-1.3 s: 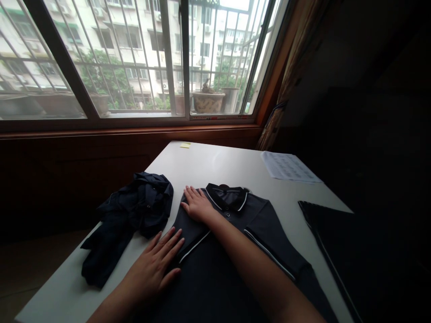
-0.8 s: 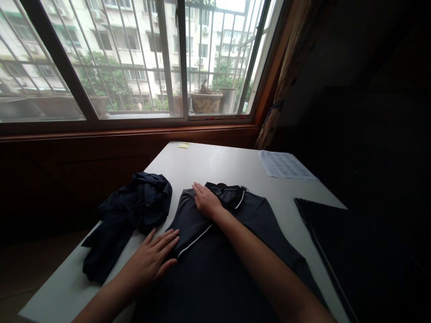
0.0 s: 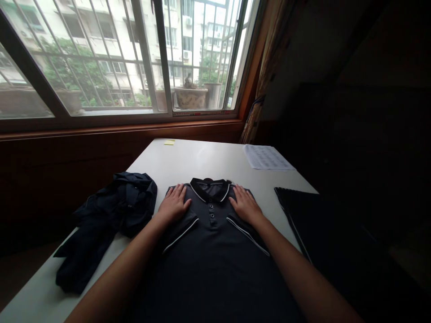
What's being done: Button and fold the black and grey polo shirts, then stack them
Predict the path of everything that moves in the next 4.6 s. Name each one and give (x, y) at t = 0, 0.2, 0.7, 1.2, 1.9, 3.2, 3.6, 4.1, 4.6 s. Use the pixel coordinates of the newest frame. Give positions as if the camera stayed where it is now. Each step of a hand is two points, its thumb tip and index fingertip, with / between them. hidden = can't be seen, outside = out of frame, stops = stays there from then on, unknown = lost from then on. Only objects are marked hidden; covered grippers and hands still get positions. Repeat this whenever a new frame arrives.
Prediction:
grey polo shirt with black collar: (215, 265) (215, 262) (215, 260) (214, 256) (214, 253) (209, 240) (209, 241) (216, 249) (215, 250)
right hand: (230, 199)/(234, 188) (230, 198)/(234, 187) (230, 191)/(234, 182) (230, 187)/(233, 178) (234, 185)/(235, 186) (231, 171)/(230, 172) (228, 174)/(228, 174) (252, 195)/(253, 193) (256, 210)/(260, 213)

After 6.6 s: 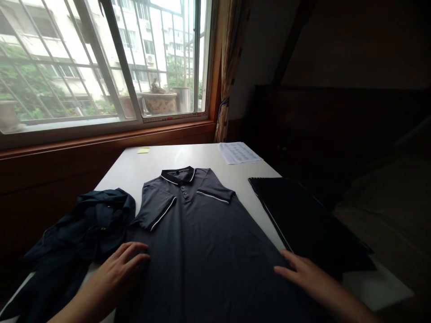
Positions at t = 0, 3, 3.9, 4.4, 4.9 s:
grey polo shirt with black collar: (202, 249) (232, 257) (236, 258) (237, 257) (236, 251)
right hand: (276, 265)/(271, 258) (299, 206)/(298, 210) (318, 216)/(317, 216) (320, 216)/(318, 217) unknown

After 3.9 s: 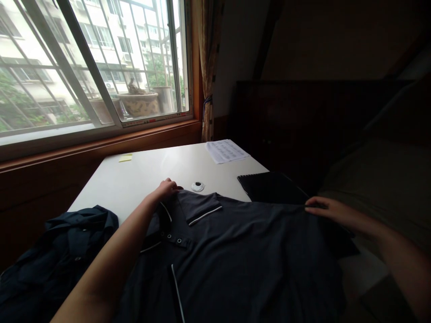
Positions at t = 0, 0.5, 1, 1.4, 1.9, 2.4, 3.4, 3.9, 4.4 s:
grey polo shirt with black collar: (232, 260) (233, 259) (232, 253) (222, 237) (207, 231) (211, 233) (208, 235) (217, 249) (219, 261)
left hand: (177, 191)/(177, 189) (179, 191)/(179, 191) (172, 182)/(171, 182) (153, 177)/(152, 177) (140, 179)/(140, 179) (141, 234)/(151, 230) (88, 310)/(116, 290) unknown

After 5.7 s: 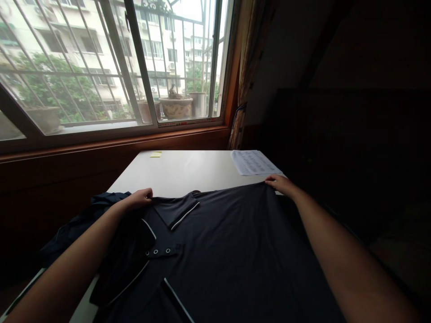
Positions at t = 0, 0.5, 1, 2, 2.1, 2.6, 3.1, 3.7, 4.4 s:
left hand: (152, 201)/(151, 199) (188, 194)/(185, 194) (190, 192)/(188, 192) (185, 198)/(185, 197) (185, 196)/(185, 194) (187, 190)/(189, 186) (167, 196)/(166, 195) (191, 192)/(190, 191) (193, 186)/(194, 183)
right hand: (265, 182)/(265, 183) (262, 184)/(263, 184) (265, 185)/(265, 186) (271, 183)/(270, 183) (270, 182)/(270, 182) (271, 178)/(270, 178) (271, 180)/(271, 180) (271, 181)/(270, 180) (275, 180)/(276, 180)

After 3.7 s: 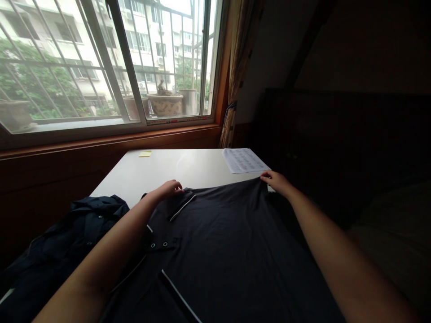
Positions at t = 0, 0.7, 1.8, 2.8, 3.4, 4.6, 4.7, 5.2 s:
grey polo shirt with black collar: (217, 253) (219, 255) outside (224, 314) (226, 307) (235, 261) (234, 262) (237, 265)
left hand: (183, 192)/(181, 191) (185, 186)/(186, 183) outside (100, 290)/(128, 264) (115, 284)/(128, 265) (140, 263)/(153, 250) (140, 264)/(153, 251) (138, 266)/(148, 255)
right hand: (262, 178)/(261, 177) (265, 178)/(266, 177) (378, 300)/(367, 292) (318, 276)/(319, 267) (317, 239)/(315, 239) (321, 234)/(314, 215) (325, 234)/(317, 217) (278, 242)/(274, 236)

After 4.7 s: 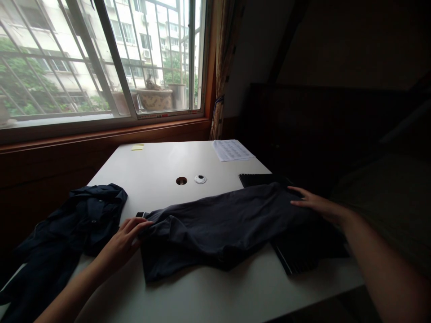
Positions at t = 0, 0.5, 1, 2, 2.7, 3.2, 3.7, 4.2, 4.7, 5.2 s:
grey polo shirt with black collar: (222, 227) (224, 228) (229, 226) (228, 228) (227, 226) (229, 228) (230, 229) (230, 232) (228, 228) (229, 226)
left hand: (142, 235)/(152, 224) (141, 236)/(149, 227) (136, 231)/(141, 231) (149, 211)/(147, 209) (143, 227)/(142, 212) (140, 225)/(141, 213) (147, 272)/(151, 278) (147, 210)/(144, 208) (141, 209)/(141, 207) (180, 226)/(180, 209)
right hand: (292, 200)/(289, 189) (255, 206)/(253, 203) (200, 245)/(197, 245) (166, 255)/(165, 254) (221, 269)/(211, 256) (220, 272)/(211, 267) (228, 267)/(219, 268) (206, 211)/(202, 206) (200, 200)/(200, 199) (190, 227)/(185, 211)

